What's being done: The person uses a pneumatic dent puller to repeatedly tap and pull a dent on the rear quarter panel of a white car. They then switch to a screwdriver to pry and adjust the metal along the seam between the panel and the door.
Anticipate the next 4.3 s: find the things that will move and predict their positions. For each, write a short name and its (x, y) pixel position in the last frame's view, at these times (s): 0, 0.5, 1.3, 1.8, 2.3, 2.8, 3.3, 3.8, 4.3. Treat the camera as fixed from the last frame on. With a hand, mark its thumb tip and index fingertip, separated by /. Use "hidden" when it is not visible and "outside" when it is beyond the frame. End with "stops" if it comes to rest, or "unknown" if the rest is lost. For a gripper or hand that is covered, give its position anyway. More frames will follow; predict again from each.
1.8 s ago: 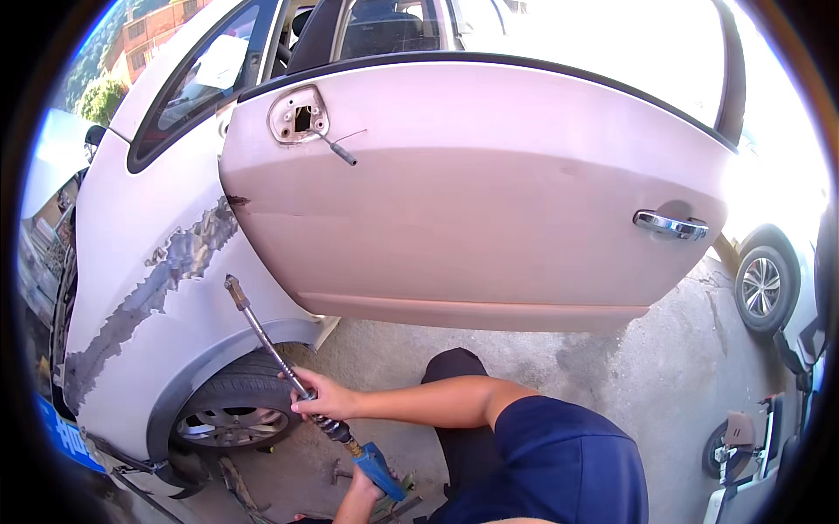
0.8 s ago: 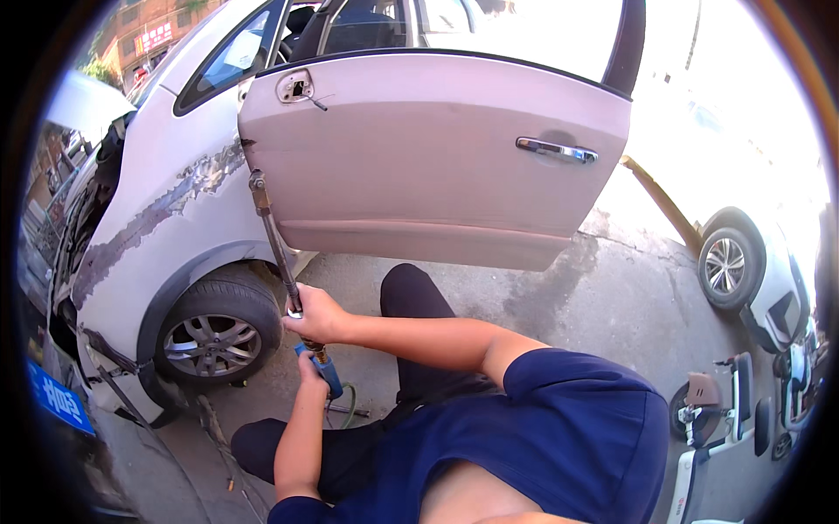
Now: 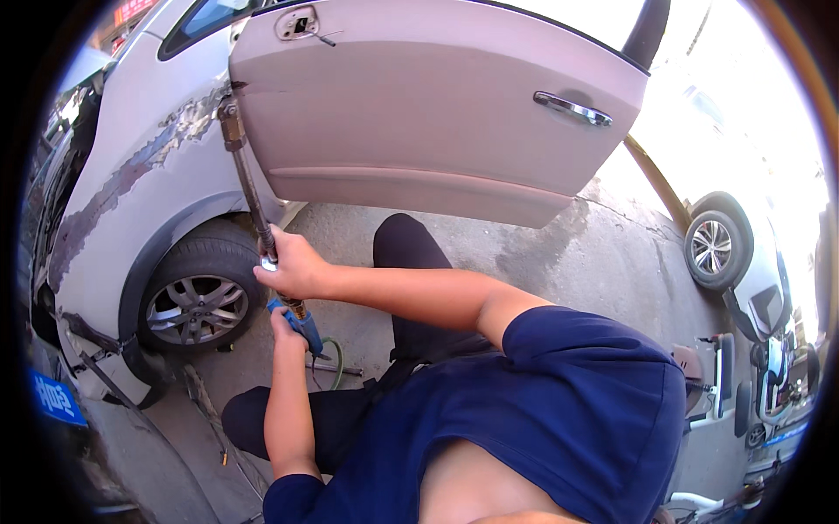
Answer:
slide hammer dent puller with blue handle: (273, 265) (253, 275) (268, 270) (270, 235) (282, 193) (257, 229) (265, 228) stops
left hand: (283, 307)/(295, 306) (269, 296)/(288, 304) (314, 317)/(327, 325) (318, 308)/(334, 317) (303, 279)/(322, 291) (315, 290)/(331, 297) (325, 292)/(341, 300) stops
right hand: (255, 271)/(264, 252) (248, 286)/(252, 267) (238, 257)/(231, 241) (245, 219)/(239, 204) (267, 168)/(259, 147) (232, 207)/(225, 194) (237, 212)/(233, 197) stops

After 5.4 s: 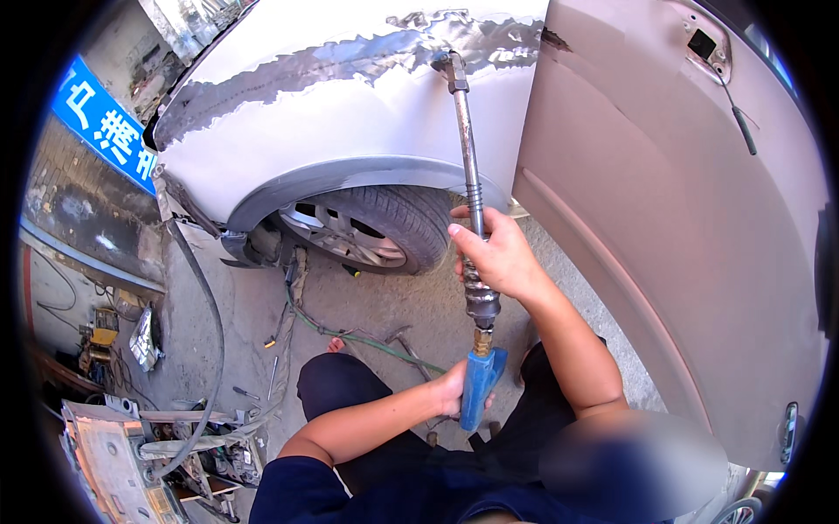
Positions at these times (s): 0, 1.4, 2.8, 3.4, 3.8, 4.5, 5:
left hand: (486, 356)/(491, 378) (475, 346)/(485, 368) (477, 354)/(485, 374) (485, 366)/(494, 388) (488, 372)/(497, 396) (500, 367)/(506, 389) (497, 366)/(513, 391)
right hand: (451, 228)/(455, 219) (465, 151)/(463, 191) (448, 234)/(462, 177) (452, 222)/(467, 178) (470, 192)/(444, 183) (467, 192)/(464, 182) (478, 186)/(470, 183)

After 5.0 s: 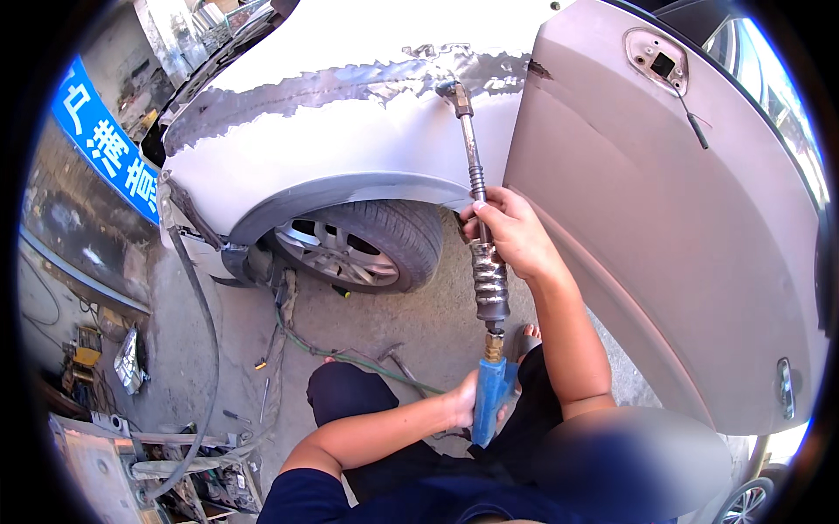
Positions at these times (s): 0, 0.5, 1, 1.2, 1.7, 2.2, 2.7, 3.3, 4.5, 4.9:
slide hammer dent puller with blue handle: (486, 265) (486, 266) (481, 267) (477, 265) (479, 262) (478, 261) (477, 260) (476, 261) (473, 266) (471, 279)
left hand: (495, 366)/(513, 388) (480, 365)/(495, 381) (482, 366)/(494, 387) (481, 367)/(492, 387) (482, 366)/(494, 388) (481, 367)/(495, 388) (481, 365)/(494, 387) (479, 365)/(493, 385) (471, 354)/(486, 376) (466, 373)/(479, 392)
right hand: (477, 196)/(468, 195) (479, 181)/(461, 199) (466, 187)/(460, 208) (462, 182)/(457, 203) (461, 178)/(459, 198) (460, 177)/(459, 198) (460, 177)/(457, 197) (461, 177)/(454, 197) (471, 163)/(474, 202) (459, 192)/(458, 222)

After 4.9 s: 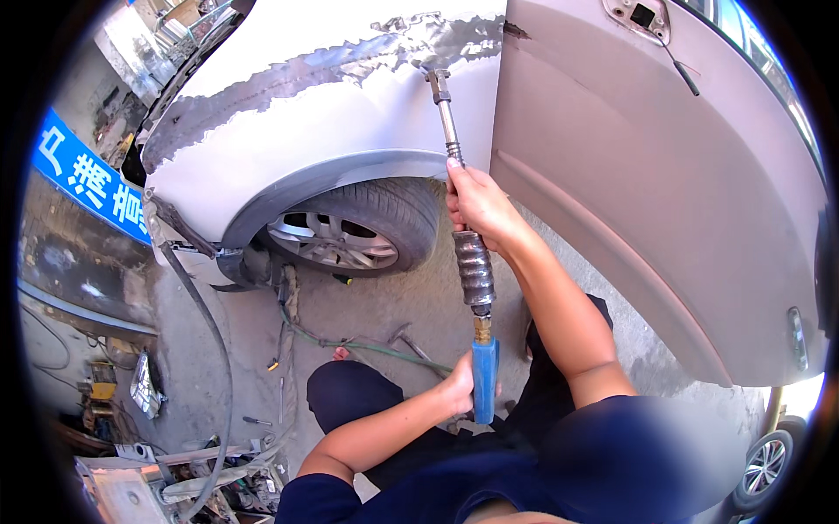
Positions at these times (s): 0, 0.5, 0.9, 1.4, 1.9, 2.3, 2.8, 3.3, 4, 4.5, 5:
slide hammer dent puller with blue handle: (472, 249) (467, 235) (471, 238) (458, 237) (454, 238) (464, 230) (467, 229) (468, 230) (488, 234) (475, 230) (480, 229)
left hand: (479, 345)/(494, 363) (479, 332)/(497, 350) (478, 335)/(496, 354) (480, 342)/(490, 353) (473, 338)/(493, 351) (479, 337)/(495, 354) (484, 335)/(497, 354) (483, 331)/(497, 353) (491, 331)/(505, 351) (488, 331)/(500, 352) (489, 330)/(499, 345)
right hand: (449, 162)/(451, 192) (441, 147)/(445, 174) (449, 150)/(453, 177) (439, 159)/(443, 189) (427, 163)/(437, 191) (439, 159)/(447, 176) (441, 159)/(451, 173) (441, 168)/(445, 181) (461, 195)/(468, 214) (471, 132)/(477, 173) (469, 140)/(467, 169)

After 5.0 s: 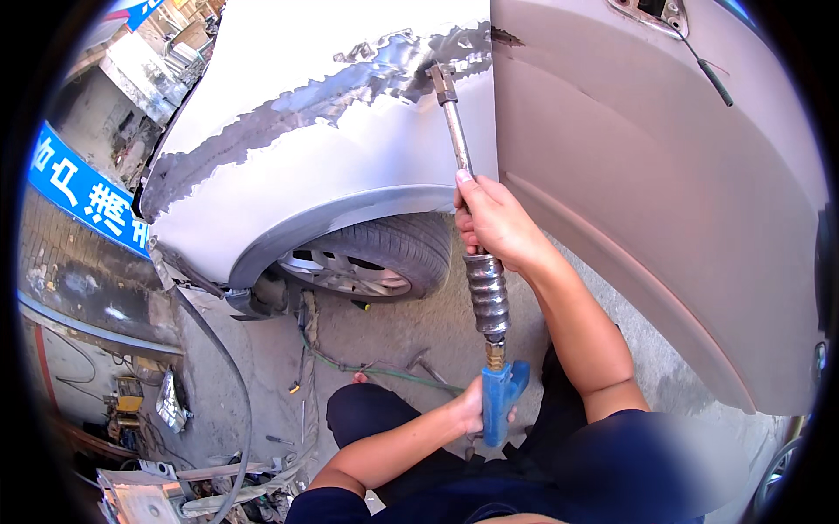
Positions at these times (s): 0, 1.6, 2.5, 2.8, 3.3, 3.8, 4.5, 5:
slide hammer dent puller with blue handle: (484, 267) (483, 267) (486, 263) (481, 271) (475, 265) (473, 268) (470, 273) (465, 271)
left hand: (500, 367)/(511, 381) (508, 369)/(515, 387) (507, 359)/(519, 385) (506, 369)/(516, 392) (497, 368)/(510, 389) (497, 374)/(508, 394) (497, 385)/(508, 406) (495, 385)/(507, 405)
right hand: (461, 175)/(461, 207) (454, 177)/(459, 209) (437, 204)/(451, 216) (450, 239)/(454, 250) (467, 162)/(476, 209) (465, 166)/(470, 214) (464, 192)/(433, 213) (442, 196)/(430, 214)

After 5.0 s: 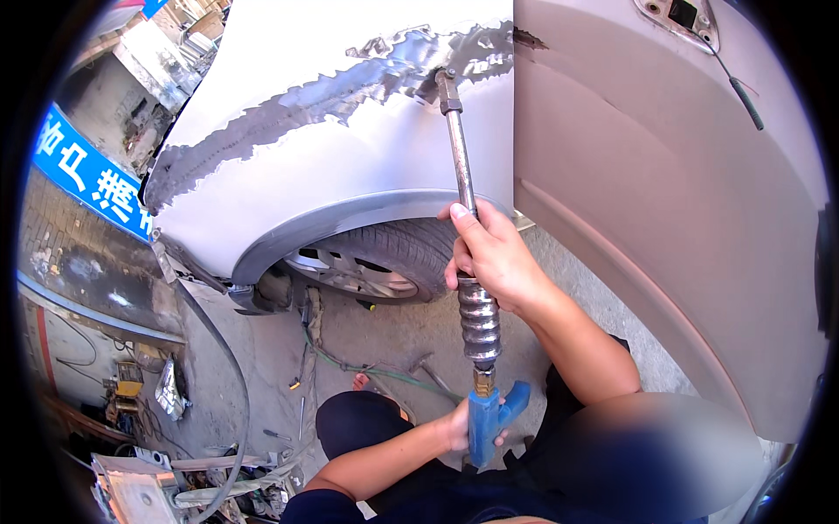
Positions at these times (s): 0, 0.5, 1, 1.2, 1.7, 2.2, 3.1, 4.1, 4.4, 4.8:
right hand: (456, 204)/(442, 221) (461, 201)/(443, 224) (460, 200)/(442, 222) (460, 202)/(442, 222) (431, 215)/(435, 234) (473, 175)/(454, 209) unknown

